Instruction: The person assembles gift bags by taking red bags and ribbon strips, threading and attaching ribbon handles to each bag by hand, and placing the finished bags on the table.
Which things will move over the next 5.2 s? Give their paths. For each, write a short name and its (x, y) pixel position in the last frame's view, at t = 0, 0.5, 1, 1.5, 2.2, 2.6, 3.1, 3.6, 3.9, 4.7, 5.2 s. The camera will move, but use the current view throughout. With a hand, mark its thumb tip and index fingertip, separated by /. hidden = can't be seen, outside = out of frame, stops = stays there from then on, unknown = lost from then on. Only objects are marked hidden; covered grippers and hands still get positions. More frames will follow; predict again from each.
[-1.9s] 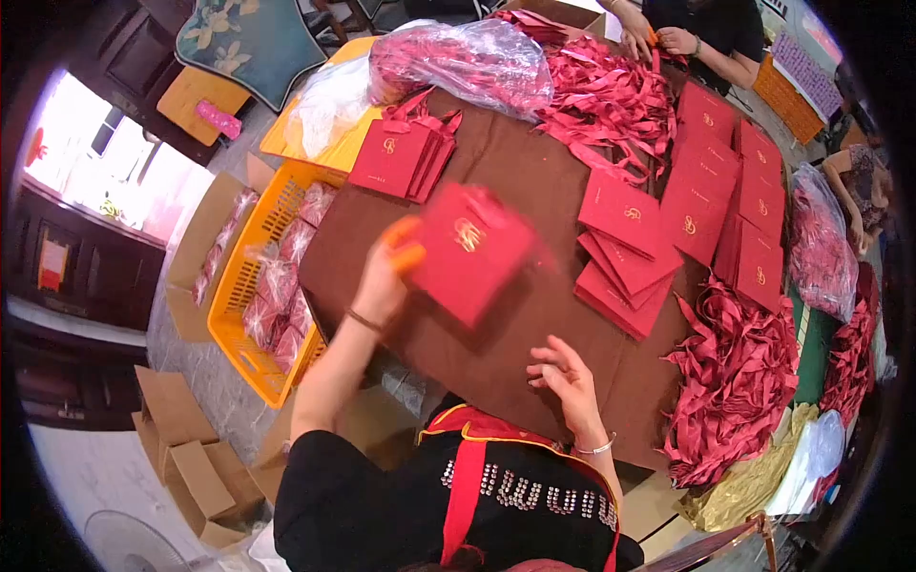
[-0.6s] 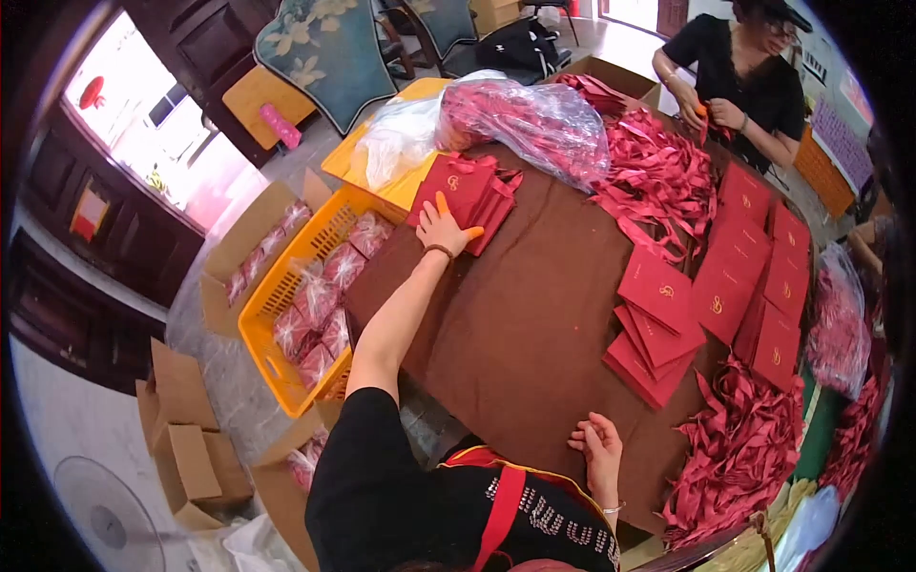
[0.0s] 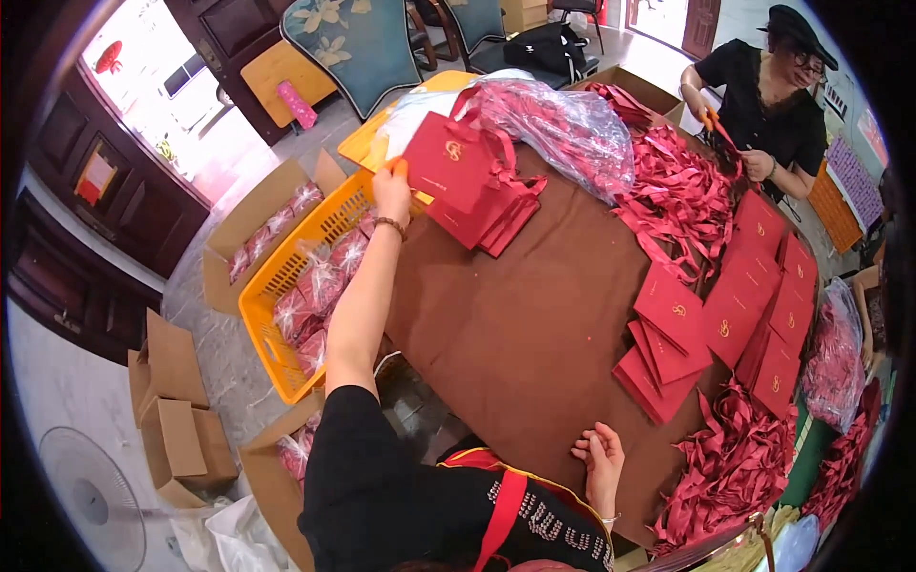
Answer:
red gift bag with gold logo: (447, 160) (475, 201) stops
red gift bag with gold logo: (670, 307) (670, 307) (671, 309) (646, 423) (623, 475) (617, 474) (611, 456) (607, 474) (620, 471) (583, 475) (576, 478)
red satin ribbon strip: hidden hidden hidden hidden (713, 425) (664, 322) (566, 367) (550, 398) (548, 390) (541, 372) (552, 382)
left hand: (397, 162)/(399, 157) (451, 203)/(442, 190) (624, 316)/(645, 290) (616, 361)/(638, 373) (705, 420)/(711, 420) (646, 307)/(659, 294) (551, 371)/(570, 356) (585, 365)/(581, 343) (593, 334)/(590, 327) (574, 423)/(582, 415) (574, 436)/(583, 428)
right hand: (595, 438)/(596, 425) (593, 442)/(594, 430) (581, 449)/(581, 435) (650, 460)/(646, 439) (632, 484)/(657, 475) (628, 483)/(651, 475) (635, 473)/(644, 467) (621, 512)/(633, 504) (593, 516)/(594, 507) (622, 465)/(627, 458) (592, 469)/(599, 459)

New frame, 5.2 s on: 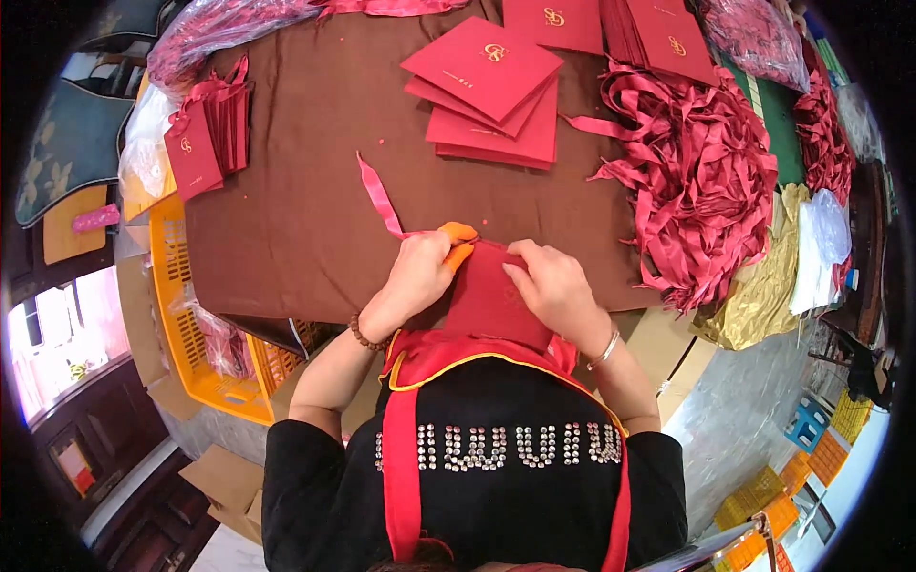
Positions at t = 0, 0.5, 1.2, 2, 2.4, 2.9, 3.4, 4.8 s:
red gift bag with gold logo: (498, 296) (508, 299) (507, 303) (501, 309) (493, 317) (493, 307) (504, 296) (504, 296)
red satin ribbon strip: (389, 217) (395, 224) (394, 226) (391, 218) (418, 270) (443, 285) (477, 267) (473, 270)
left hand: (464, 248)/(468, 232) (474, 267)/(479, 256) (475, 271)/(482, 262) (486, 239)/(490, 231) (479, 274)/(481, 275) (504, 208)/(504, 206) (406, 314)/(441, 283) (420, 324)/(441, 302)
right hand: (512, 271)/(512, 253) (517, 256)/(506, 252) (513, 261)/(504, 251) (514, 276)/(515, 263) (503, 303)/(503, 284) (503, 288)/(504, 271) (526, 265)/(523, 246) (555, 281)/(557, 262)

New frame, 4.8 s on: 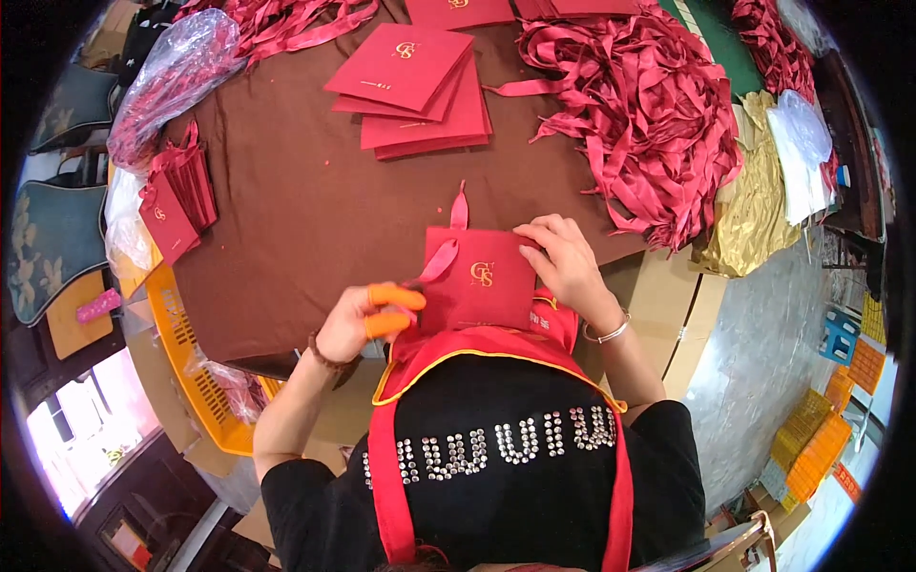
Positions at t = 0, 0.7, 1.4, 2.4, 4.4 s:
red satin ribbon strip: (441, 260) (457, 208) (355, 214) (427, 252) (475, 224)
left hand: (402, 325)/(418, 300) (468, 257)/(480, 245) (261, 199)/(258, 163) (476, 304)/(482, 282) (484, 270)/(475, 258)
right hand: (527, 251)/(524, 231) (522, 253)/(517, 234) (520, 262)/(523, 243) (511, 265)/(513, 250) (505, 280)/(504, 263)

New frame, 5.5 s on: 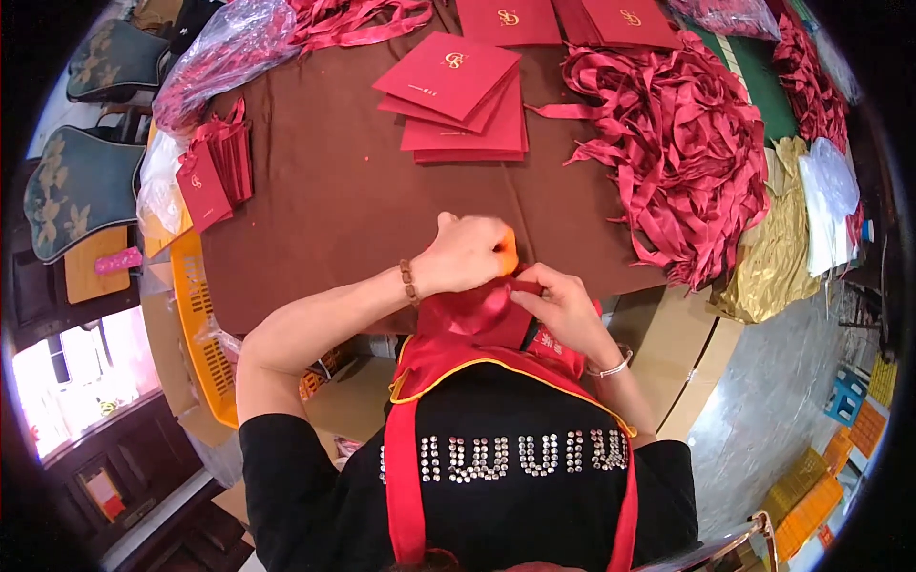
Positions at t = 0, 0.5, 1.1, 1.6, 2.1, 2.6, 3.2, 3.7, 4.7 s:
red gift bag with gold logo: (475, 310) (465, 302) (501, 277) (478, 247) (493, 234) (480, 237) (486, 242) (487, 289) (491, 295)
red satin ribbon strip: (484, 306) (466, 309) (541, 174) (482, 149) (499, 137) (492, 140) (496, 138) (509, 185) (506, 192)
red satin ribbon strip: hidden hidden hidden hidden (655, 231) (628, 281) (431, 285) (426, 327) (439, 340)
left hand: (504, 254)/(497, 253) (506, 212)/(499, 210) (451, 229)/(469, 208) (431, 257)/(418, 217) (539, 280)/(553, 259) (539, 209)/(546, 185) (414, 218)/(421, 192) (443, 250)/(448, 237) (462, 267)/(457, 260)
right hand: (516, 296)/(514, 290) (498, 303)/(511, 259) (532, 278)/(559, 221) (616, 237)/(632, 219) (644, 230)/(662, 215) (551, 271)/(552, 256) (494, 217)/(493, 194) (490, 250)/(498, 238) (494, 262)/(490, 245)

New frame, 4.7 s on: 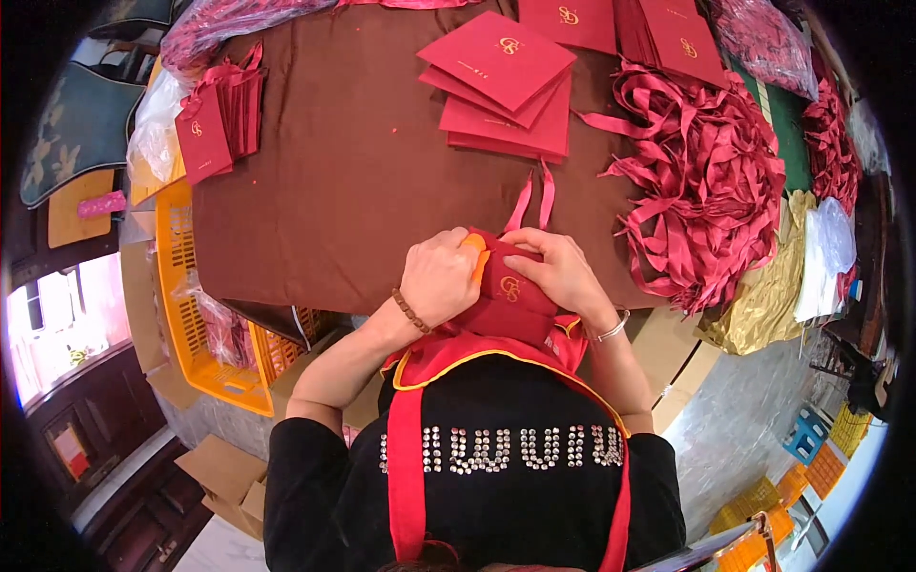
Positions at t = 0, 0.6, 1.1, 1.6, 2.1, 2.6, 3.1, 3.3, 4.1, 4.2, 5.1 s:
red gift bag with gold logo: (504, 293) (503, 299) (500, 309) (487, 312) (493, 304) (504, 264) (509, 259) (504, 266) (504, 269) stops
red satin ribbon strip: (535, 193) (529, 202) (532, 209) (535, 222) (539, 220) (513, 185) (527, 181) stops
red satin ribbon strip: (444, 332) (444, 334) (434, 330) (440, 296) (476, 294) (491, 258) (506, 286) (520, 282) (561, 268) (558, 268) (516, 305)
left hand: (477, 261)/(473, 252) (478, 265)/(472, 260) (490, 269)/(488, 249) (486, 268)/(491, 263) (500, 210)/(503, 209) (467, 323)/(492, 309) (472, 291)/(491, 266) (455, 261)/(471, 240) (478, 239)/(489, 225) (475, 237)/(489, 222) (454, 257)/(475, 237)
right hand: (511, 261)/(508, 241) (507, 268)/(502, 250) (507, 276)/(507, 260) (502, 287)/(503, 277) (506, 285)/(508, 269) (531, 220)/(535, 201) (522, 322)/(519, 297) (579, 292)/(571, 273) (627, 318)/(627, 289) (621, 303)/(620, 292) (580, 353)/(574, 332)

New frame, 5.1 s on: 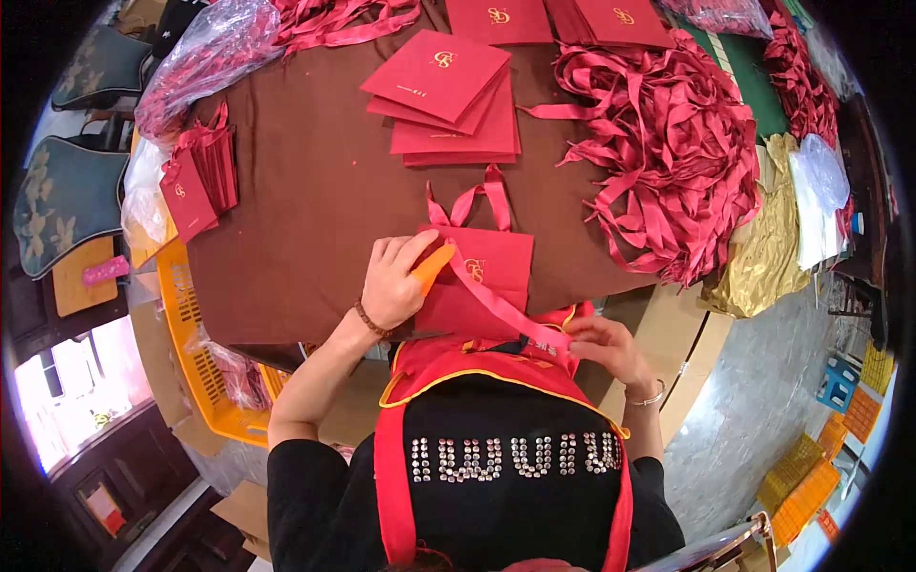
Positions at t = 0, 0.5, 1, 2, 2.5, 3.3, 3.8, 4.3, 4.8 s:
red gift bag with gold logo: (475, 280) (476, 269) (476, 269) (460, 292) (464, 295) (466, 296) (464, 296) (452, 316) (449, 315)
red satin ribbon strip: (482, 189) (485, 186) (485, 186) (478, 205) (481, 205) (487, 203) (485, 216) (475, 236) (485, 236)
red satin ribbon strip: (504, 309) (488, 293) (451, 256) (465, 292) (472, 286) (487, 288) (480, 315) (458, 319) (460, 324)
left hand: (432, 273)/(448, 250) (412, 248)/(422, 222) (497, 307)/(500, 261) (462, 282)/(463, 272) (469, 280)/(471, 269) (478, 285)/(477, 278) (473, 291)/(477, 282) (461, 279)/(462, 266) (468, 279)/(469, 277)
right hand: (575, 345)/(567, 326) (549, 335)/(542, 322) (505, 294)/(509, 282) (510, 277)/(512, 265) (506, 266)/(507, 266) (510, 270)/(508, 273) (506, 297)/(506, 277) (491, 305)/(486, 290) (490, 301)/(488, 284)

